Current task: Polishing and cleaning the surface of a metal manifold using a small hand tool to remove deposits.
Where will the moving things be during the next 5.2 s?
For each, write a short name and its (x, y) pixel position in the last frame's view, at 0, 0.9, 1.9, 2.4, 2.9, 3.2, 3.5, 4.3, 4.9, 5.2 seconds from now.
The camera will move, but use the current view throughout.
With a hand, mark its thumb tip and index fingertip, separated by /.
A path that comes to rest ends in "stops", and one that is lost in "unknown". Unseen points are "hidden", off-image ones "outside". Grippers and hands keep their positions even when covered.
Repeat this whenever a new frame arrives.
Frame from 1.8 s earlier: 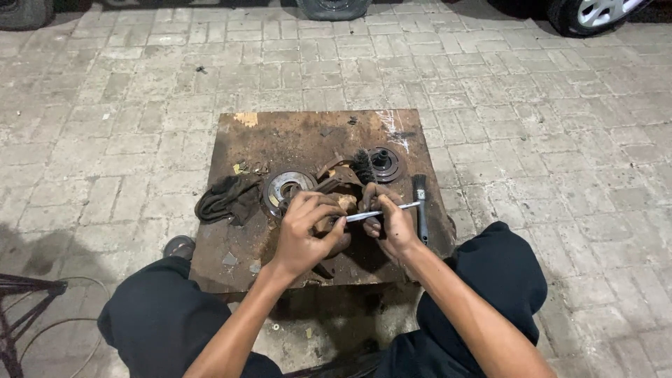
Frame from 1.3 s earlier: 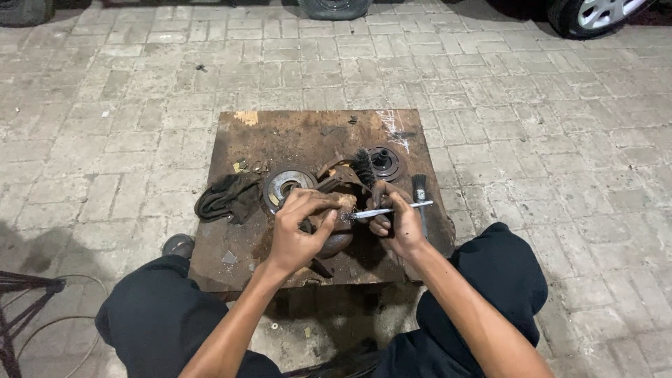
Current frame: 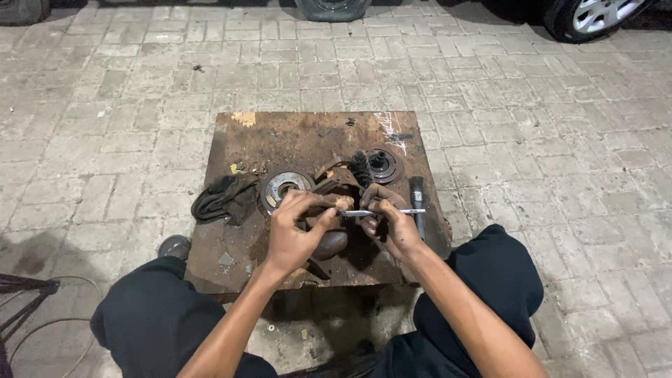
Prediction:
small silver-handled wire brush: (380, 212) (370, 217) (373, 222) (367, 222) (384, 218) (379, 214) (366, 217) (372, 217) (372, 207) (380, 208)
left hand: (331, 210)/(328, 207) (356, 230)/(342, 207) (329, 211)/(329, 208) (327, 211)/(324, 209) (319, 205)/(310, 198) (333, 215)/(307, 193) (350, 244)/(313, 187) stops
right hand: (371, 202)/(367, 202) (361, 209)/(356, 209) (363, 210)/(356, 214) (361, 214)/(357, 210) (370, 214)/(368, 209) (373, 199)/(362, 206) (365, 208)/(357, 217) (369, 208)/(363, 217) (364, 203)/(362, 197) (385, 201)/(371, 205)

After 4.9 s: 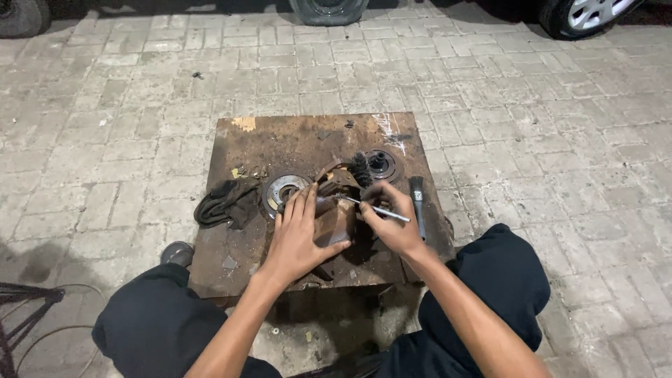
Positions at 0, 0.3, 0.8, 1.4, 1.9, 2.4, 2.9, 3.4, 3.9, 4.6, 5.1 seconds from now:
small silver-handled wire brush: (373, 208) (380, 208) (370, 217) (378, 199) (381, 197) (375, 204) (374, 210) (363, 221) (373, 213) (361, 223) (369, 217)
right hand: (364, 204)/(362, 198) (385, 201)/(371, 205) (370, 212)/(363, 222) (379, 189)/(373, 187) (377, 204)/(378, 197) (362, 204)/(363, 203) (363, 208)/(362, 209) (354, 220)/(355, 222) (363, 206)/(365, 210) (350, 216)/(355, 222) (357, 206)/(360, 210)

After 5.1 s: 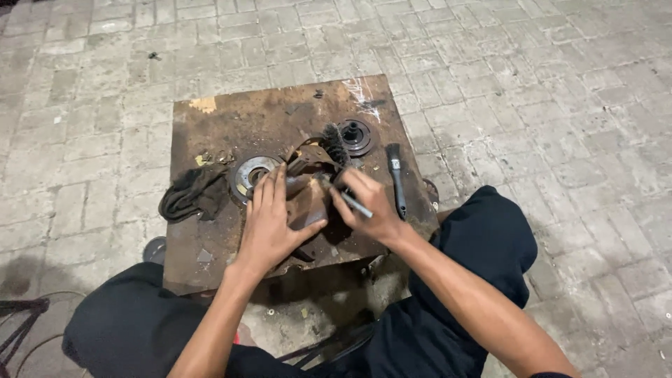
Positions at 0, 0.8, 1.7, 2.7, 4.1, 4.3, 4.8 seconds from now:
small silver-handled wire brush: (345, 197) (346, 201) (347, 198) (357, 181) (343, 203) (343, 198) (337, 208)
right hand: (332, 187)/(335, 191) (331, 191)/(336, 194) (332, 186)/(338, 190) (340, 176)/(344, 179) (328, 197)/(337, 193) (328, 196)/(329, 192) (322, 203)/(322, 197)

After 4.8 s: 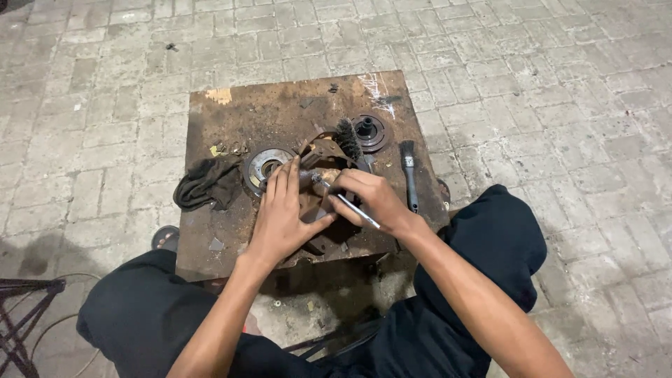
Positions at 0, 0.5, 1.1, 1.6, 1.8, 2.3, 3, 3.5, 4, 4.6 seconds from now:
small silver-handled wire brush: (346, 203) (355, 196) (359, 196) (362, 197) (355, 205) stops
right hand: (331, 196)/(332, 191) (335, 191)/(341, 188) (338, 189)/(343, 189) (343, 187)/(351, 185) (333, 196)/(341, 196) (321, 197)/(334, 198) (332, 189)/(341, 192) (327, 190)/(336, 194) stops

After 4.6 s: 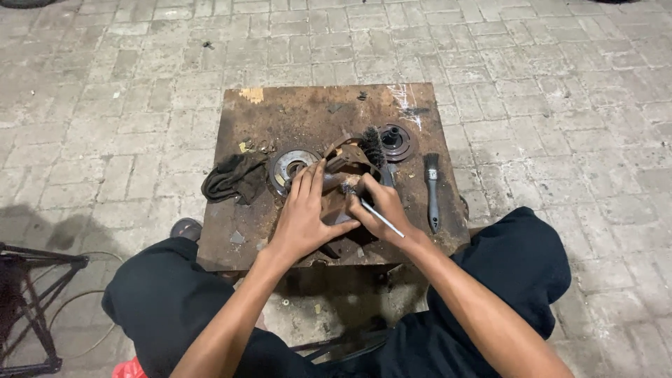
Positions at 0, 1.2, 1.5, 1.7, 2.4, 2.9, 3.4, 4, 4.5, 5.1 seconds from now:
small silver-handled wire brush: (373, 211) (374, 211) (372, 208) (372, 210) (392, 193) (387, 199) (378, 204) (382, 198) (388, 192) (374, 206)
right hand: (349, 195)/(357, 199) (348, 192)/(355, 196) (352, 189)/(358, 191) (354, 187)/(361, 188) (379, 177)/(372, 183) (378, 183)/(368, 190) (371, 187)/(363, 196) (375, 182)/(369, 190) (380, 176)/(375, 185) (370, 187)/(364, 197)

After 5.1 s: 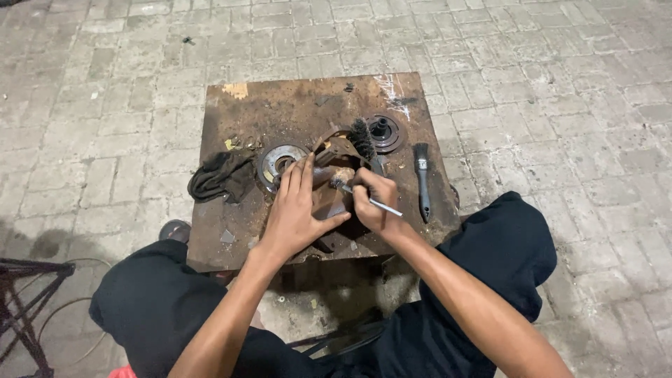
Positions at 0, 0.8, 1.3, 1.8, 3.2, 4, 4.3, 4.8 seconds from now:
small silver-handled wire brush: (366, 200) (366, 202) (382, 188) (377, 190) (381, 182) (374, 187) (374, 187) (364, 195)
right hand: (362, 181)/(356, 191) (358, 187)/(352, 194) (375, 170)/(370, 179) (370, 173)/(365, 182) (375, 165)/(372, 176) (366, 172)/(361, 183) (367, 172)/(362, 180) (352, 180)/(347, 188)

